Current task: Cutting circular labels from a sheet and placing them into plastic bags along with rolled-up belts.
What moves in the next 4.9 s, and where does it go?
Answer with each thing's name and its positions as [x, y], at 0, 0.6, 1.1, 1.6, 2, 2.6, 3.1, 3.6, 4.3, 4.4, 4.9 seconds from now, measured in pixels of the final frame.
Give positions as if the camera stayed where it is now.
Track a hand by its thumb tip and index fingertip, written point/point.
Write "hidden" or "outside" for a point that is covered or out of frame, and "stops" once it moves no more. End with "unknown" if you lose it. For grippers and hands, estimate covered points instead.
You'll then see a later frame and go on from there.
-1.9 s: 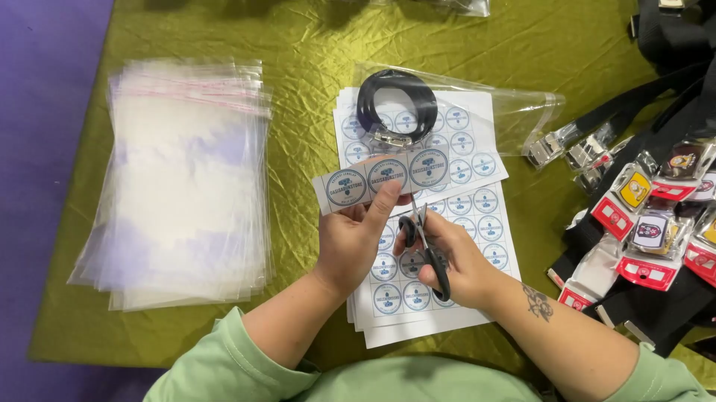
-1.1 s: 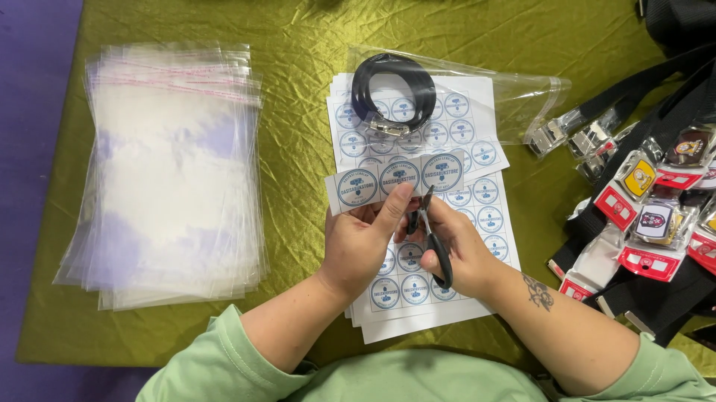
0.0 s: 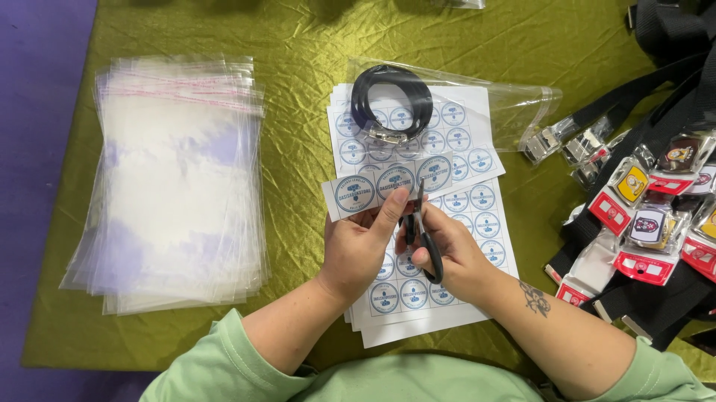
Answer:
black-handled scissors: [421, 231] [416, 225] [410, 228] [412, 226] [415, 222] [415, 215] [428, 219] stops
strip of round blue labels: [375, 188] [371, 188] [361, 200] [364, 200] [372, 202] [342, 177] [364, 177] hidden hidden hidden hidden
single round blue label: [434, 173] [431, 171] [423, 177] [425, 183] [432, 184] [395, 157] [419, 171] [625, 112] [463, 163] [449, 161] [404, 149]
clear plastic bag with rolled black belt: [401, 105] [401, 105] [401, 105] [401, 105] [401, 105] [401, 105] [401, 105] [401, 105] [405, 124] [405, 124] [398, 123]
left hand: [400, 206]/[386, 174] [409, 193]/[401, 175] [389, 188]/[386, 193] [395, 189]/[390, 198] [403, 194]/[396, 205] [373, 164]/[365, 170] [397, 174]/[383, 156] [415, 193]/[404, 165] [363, 169]/[354, 123] stops
right hand: [410, 256]/[397, 233] [402, 245]/[402, 240] [396, 251]/[401, 246] [397, 250]/[403, 245] [403, 244]/[404, 240] [398, 238]/[405, 232] [440, 215]/[442, 185] [633, 120]/[647, 117] [478, 171]/[469, 159] [465, 166]/[456, 156] [420, 156]/[409, 146]

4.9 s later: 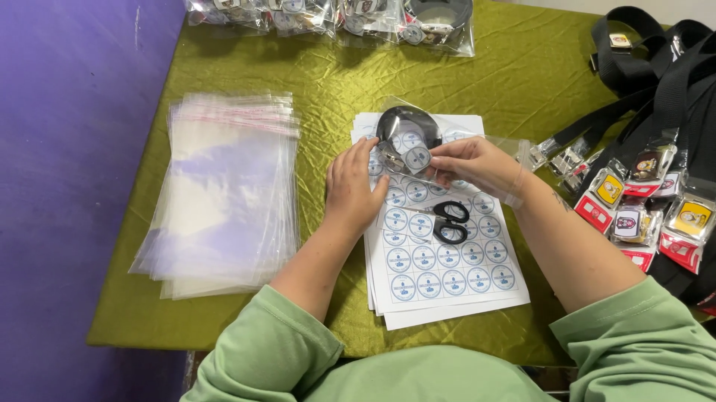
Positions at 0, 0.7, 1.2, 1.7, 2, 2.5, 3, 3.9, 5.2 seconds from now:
single round blue label: [417, 159] [402, 159] [399, 165] [394, 166] [396, 166] hidden hidden hidden hidden
clear plastic bag with rolled black belt: [412, 140] [410, 138] [411, 141] [412, 141] [412, 142] [413, 141] [408, 139] [400, 125] [402, 208]
left hand: [386, 179]/[376, 141] [388, 180]/[377, 141] [388, 181]/[377, 140] [389, 184]/[380, 144] [387, 183]/[376, 139] [388, 185]/[379, 142] [374, 177]/[373, 137] [364, 168]/[361, 128] [359, 144]/[403, 136]
right hand: [431, 163]/[421, 157] [421, 164]/[412, 157] [420, 172]/[416, 166] [407, 174]/[408, 163] [412, 179]/[411, 166] [403, 172]/[419, 168] [403, 174]/[414, 154] [572, 114]/[583, 101] [472, 101]/[470, 108]

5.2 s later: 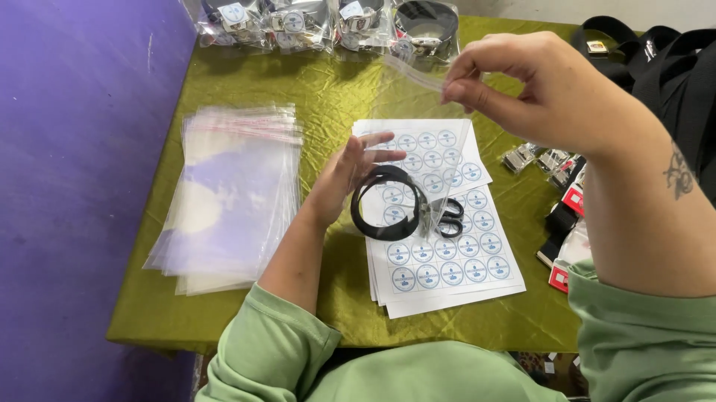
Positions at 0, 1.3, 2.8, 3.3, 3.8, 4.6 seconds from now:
clear plastic bag with rolled black belt: [394, 195] [406, 161] [407, 168] [404, 170] [410, 163] [404, 149]
left hand: [353, 140]/[394, 136] [370, 141]/[373, 141] [364, 144]/[372, 133] [367, 141]/[368, 148] [364, 138]/[377, 139] [375, 145]/[381, 136]
right hand: [446, 94]/[446, 101] [464, 147]/[462, 144] [470, 153]/[458, 144] [429, 191]/[442, 165] [441, 167]/[447, 154] [447, 152]/[430, 152]

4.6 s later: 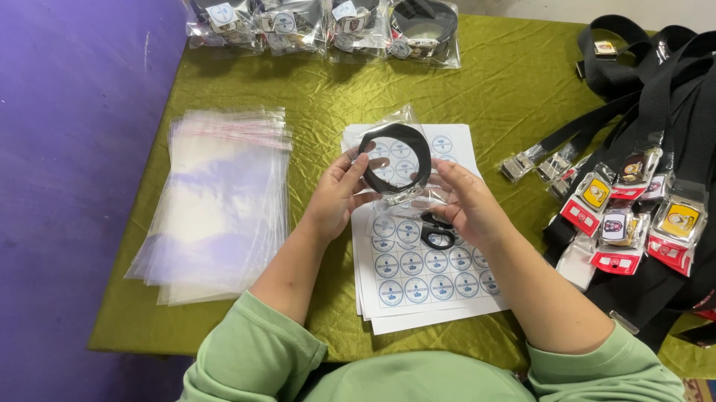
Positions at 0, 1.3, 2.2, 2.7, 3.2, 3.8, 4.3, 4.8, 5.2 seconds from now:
clear plastic bag with rolled black belt: [395, 160] [445, 12] [424, 15] [427, 32] stops
black belt with dark picture buckle and red tag: [633, 169] [633, 169] [633, 169] [633, 169] [633, 169] [633, 169] [633, 169] [631, 148] [593, 143]
left hand: [365, 155]/[373, 145] [370, 164]/[369, 153] [372, 164]/[372, 155] [352, 158]/[371, 149] [360, 188]/[387, 151] [386, 194]/[397, 174] stops
right hand: [441, 164]/[424, 162] [464, 6]/[471, 10] [445, 3]/outside outside unknown

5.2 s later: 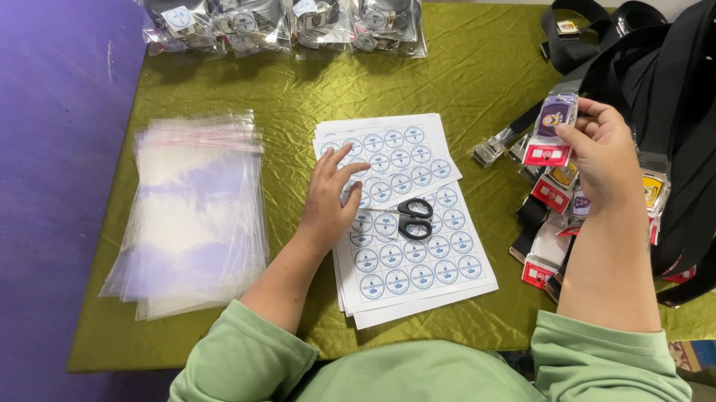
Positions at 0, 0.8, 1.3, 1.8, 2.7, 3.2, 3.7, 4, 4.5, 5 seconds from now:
black belt with dark picture buckle and red tag: [553, 119] [411, 171] [364, 203] [385, 227] [310, 129] [325, 159] [306, 182] [292, 182] [292, 183] [310, 178]
left hand: [358, 186]/[370, 169] [375, 182]/[381, 159] [368, 174]/[379, 172] [386, 209]/[399, 197] [295, 147]/[294, 140] [356, 178]/[330, 151] [380, 190]/[385, 186] [361, 173]/[366, 167] [331, 159]/[336, 151] [386, 194]/[397, 174]
right hand: [559, 125]/[572, 104] [408, 194]/[430, 158] [395, 203]/[400, 181] [411, 183]/[393, 170] [436, 167]/[443, 164] [420, 169]/[429, 167] [392, 192]/[397, 189] [409, 176]/[415, 174] [447, 150]/[453, 149] [396, 193]/[402, 189]

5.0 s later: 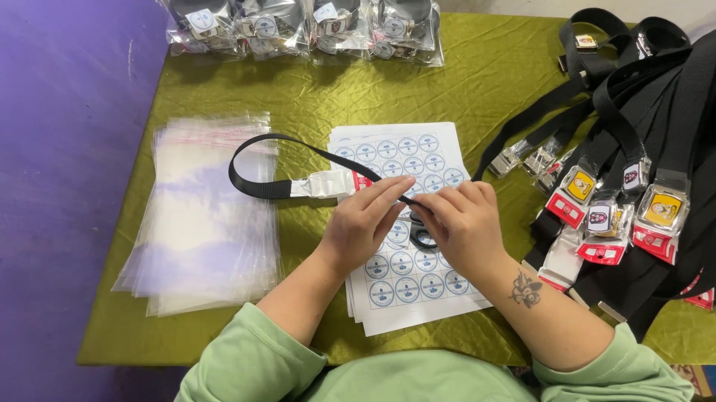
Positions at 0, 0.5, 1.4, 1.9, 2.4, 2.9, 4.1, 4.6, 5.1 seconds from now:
black belt with dark picture buckle and red tag: [329, 184] [312, 186] [317, 185] [319, 184] [308, 187] [303, 187] [321, 185] stops
left hand: [402, 203]/[416, 183] [377, 181]/[380, 178] [383, 184]/[387, 161] [396, 196]/[397, 191] [378, 183]/[378, 182] [365, 178]/[365, 174] [422, 235]/[407, 175] [419, 229]/[402, 173] [414, 216]/[396, 172]
right hand: [413, 202]/[419, 198] [435, 183]/[442, 181] [432, 188]/[439, 185] [420, 195]/[423, 191] [458, 164]/[461, 164] [483, 156]/[484, 155] [489, 163]/[491, 155] [468, 177]/[461, 161] [507, 161]/[486, 148]

